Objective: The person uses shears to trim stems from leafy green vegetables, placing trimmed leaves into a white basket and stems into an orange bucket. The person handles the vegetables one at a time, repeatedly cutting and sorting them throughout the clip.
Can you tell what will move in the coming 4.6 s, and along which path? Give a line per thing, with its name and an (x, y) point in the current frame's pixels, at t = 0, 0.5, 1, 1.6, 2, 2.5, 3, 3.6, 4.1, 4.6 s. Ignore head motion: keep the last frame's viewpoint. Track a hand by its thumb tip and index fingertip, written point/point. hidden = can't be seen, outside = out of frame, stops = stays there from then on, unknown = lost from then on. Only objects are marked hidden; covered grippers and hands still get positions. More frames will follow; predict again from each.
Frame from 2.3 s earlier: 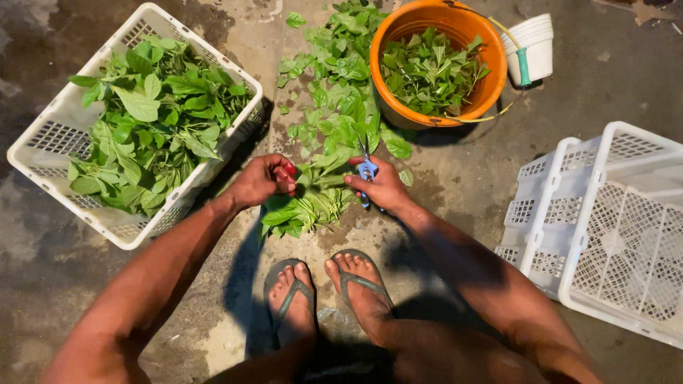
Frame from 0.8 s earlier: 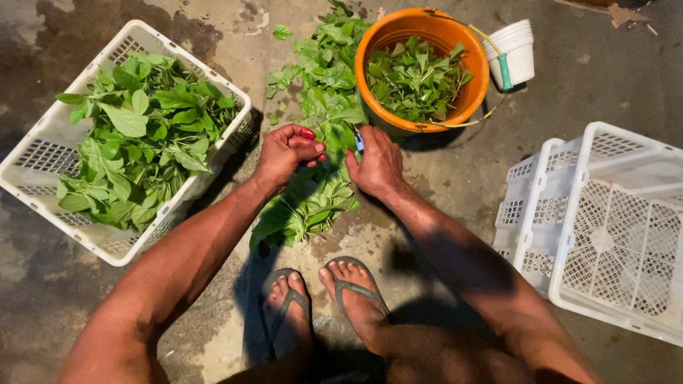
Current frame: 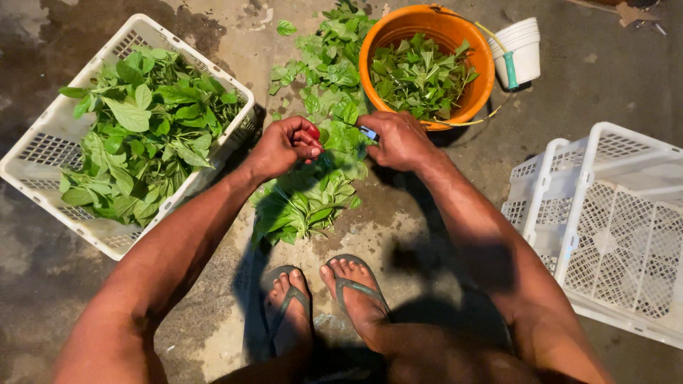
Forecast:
blue-handled shears: (366, 131) (378, 124) (470, 96) (382, 150) (369, 164) (352, 163) (359, 158) (361, 152) stops
leafy green sprig: hidden hidden hidden (291, 189) (303, 139) (316, 132) (318, 139) (320, 130) (320, 137) (330, 153)
left hand: (317, 150)/(317, 138) (327, 154)/(326, 138) (308, 232)/(291, 231) (301, 216)/(293, 219) (297, 162)/(294, 160) (297, 149)/(295, 141) (300, 148)/(300, 140) (303, 147)/(303, 143) (306, 157)/(308, 152) (313, 169)/(313, 166)
right hand: (374, 149)/(362, 126) (356, 134)/(361, 132) (443, 98)/(462, 83) (363, 161)/(369, 149) (359, 176)/(359, 162) (345, 184)/(341, 158) (357, 180)/(358, 164) (359, 174)/(356, 153) (367, 169)/(361, 146) (357, 169)/(352, 156)

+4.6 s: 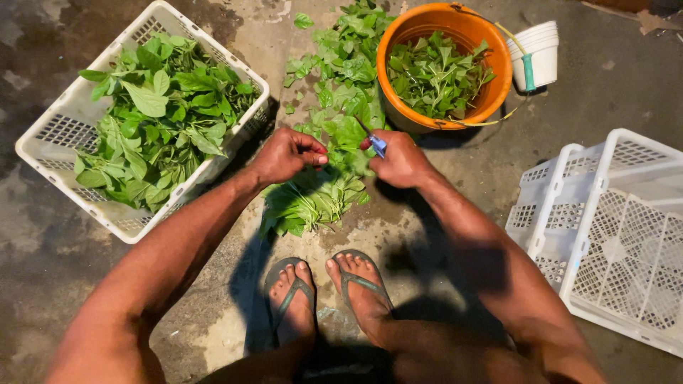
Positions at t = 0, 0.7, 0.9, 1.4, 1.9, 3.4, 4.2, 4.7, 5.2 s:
blue-handled shears: (377, 144) (459, 110) (444, 117) (409, 135) (368, 153) (368, 147) (374, 128) (364, 138) (369, 140)
leafy green sprig: hidden hidden hidden (302, 159) (317, 118) (352, 129) (346, 125) (329, 127) (334, 140)
left hand: (325, 160)/(325, 157) (314, 208)/(321, 205) (312, 214)/(318, 212) (295, 140)/(290, 136) (303, 142)/(304, 130) (330, 134)/(328, 129) (315, 154)/(320, 149) (316, 158)/(310, 158) (313, 152)/(306, 154)
right hand: (369, 162)/(365, 149) (450, 84)/(446, 99) (424, 103)/(426, 109) (386, 133)/(389, 129) (348, 162)/(349, 134) (345, 160)/(358, 151) (371, 152)/(376, 126) (382, 155)/(377, 134) (382, 151)/(378, 140)

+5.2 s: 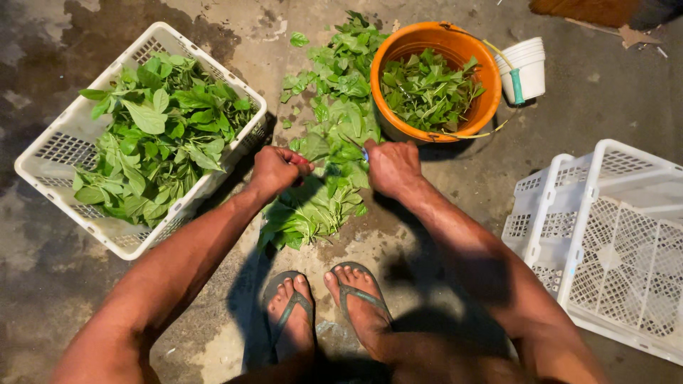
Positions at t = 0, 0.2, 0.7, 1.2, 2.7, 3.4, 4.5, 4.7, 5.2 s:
blue-handled shears: (365, 154) (353, 174) (352, 154) (421, 107) (381, 171) (359, 160) (372, 157) (365, 159) (384, 173)
leafy green sprig: (331, 155) (330, 159) (331, 167) (392, 112) hidden hidden hidden hidden hidden
leafy green sprig: hidden hidden hidden hidden (330, 181) (340, 158) (340, 162) stops
left hand: (311, 166)/(304, 168) (312, 166)/(306, 169) (322, 173)/(313, 171) (332, 205)/(322, 202) (317, 183)/(321, 185) (323, 155)/(329, 156) (317, 164)/(322, 165) (319, 169)/(324, 172) (315, 156)/(316, 161)
right hand: (377, 164)/(374, 154) (367, 185)/(356, 165) (341, 172)/(347, 155) (402, 108)/(407, 106) (367, 178)/(372, 169) (351, 173)/(356, 147) (368, 174)/(367, 157) (361, 174)/(352, 149) (390, 193)/(376, 174)

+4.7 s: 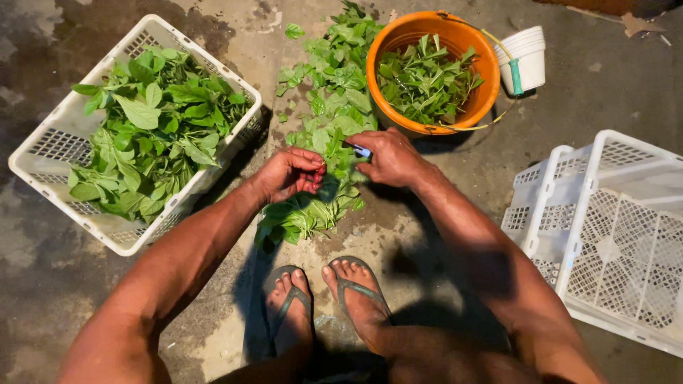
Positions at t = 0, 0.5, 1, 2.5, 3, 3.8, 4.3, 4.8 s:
blue-handled shears: (362, 151) (381, 166) (366, 165) (400, 140) (362, 182) (361, 183) (370, 174) (356, 177)
leafy green sprig: hidden hidden hidden hidden (319, 157) (325, 159) (325, 168) (333, 145)
left hand: (315, 163)/(320, 165) (311, 150)/(312, 154) (315, 156)/(318, 160) (333, 174)/(337, 171) (319, 136)/(325, 130) (325, 155)/(331, 141) (325, 157)/(333, 141) (312, 132)/(314, 125)
right hand: (358, 167)/(348, 141) (388, 186)/(373, 167) (380, 173)/(372, 163) (375, 146)/(384, 135) (356, 162)/(349, 182) (352, 167)/(348, 187) (357, 165)/(356, 183) (347, 189)/(350, 172)

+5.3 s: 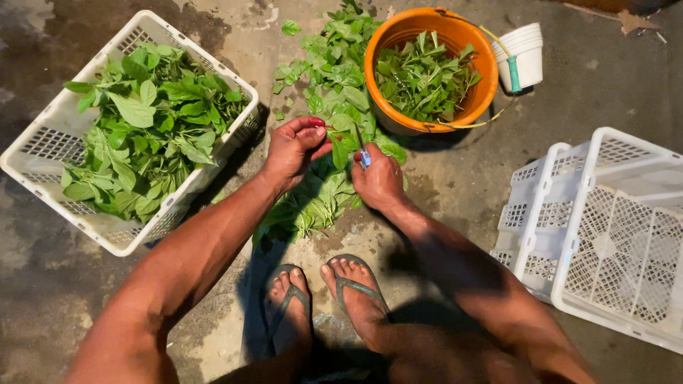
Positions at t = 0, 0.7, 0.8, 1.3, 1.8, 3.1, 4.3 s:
blue-handled shears: (365, 157) (366, 158) (368, 156) (393, 128) (410, 134) (376, 168) (374, 126)
leafy green sprig: (341, 139) (346, 138) (349, 132) (365, 131) hidden hidden hidden
leafy green sprig: hidden hidden hidden hidden hidden (296, 156) (322, 136)
left hand: (321, 129)/(321, 123) (331, 122)/(333, 114) (334, 121)/(336, 114) (354, 127)/(354, 116) (324, 224)/(342, 201) (285, 150)/(286, 142) (303, 131)/(302, 132)
right hand: (356, 164)/(361, 156) (368, 169)/(357, 152) (367, 166)/(365, 154) (374, 130)/(377, 127) (395, 131)/(398, 108) (380, 179)/(374, 171) (361, 132)/(375, 103)

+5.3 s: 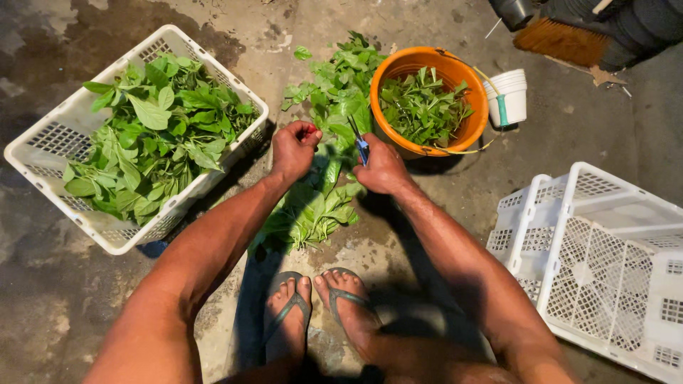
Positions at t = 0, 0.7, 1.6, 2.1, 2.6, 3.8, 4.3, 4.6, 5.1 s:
blue-handled shears: (362, 147) (368, 143) (370, 140) (372, 145) (369, 145) (444, 132) (382, 161) (374, 146) (386, 142)
leafy green sprig: hidden hidden hidden hidden hidden hidden (335, 160) (345, 144) (340, 120)
left hand: (320, 134)/(315, 132) (318, 141)/(317, 138) (323, 156)/(326, 157) (319, 144)/(327, 146) (320, 144)/(327, 149) (311, 231)/(306, 226) (326, 174)/(323, 173) (343, 164)/(342, 161) (337, 145)/(340, 144)
right hand: (357, 168)/(361, 146) (376, 165)/(375, 148) (376, 163)/(366, 136) (367, 169)/(370, 151) (370, 165)/(367, 143) (447, 115)/(435, 125) (360, 168)/(363, 162) (348, 155)/(353, 151) (361, 146)/(362, 137)

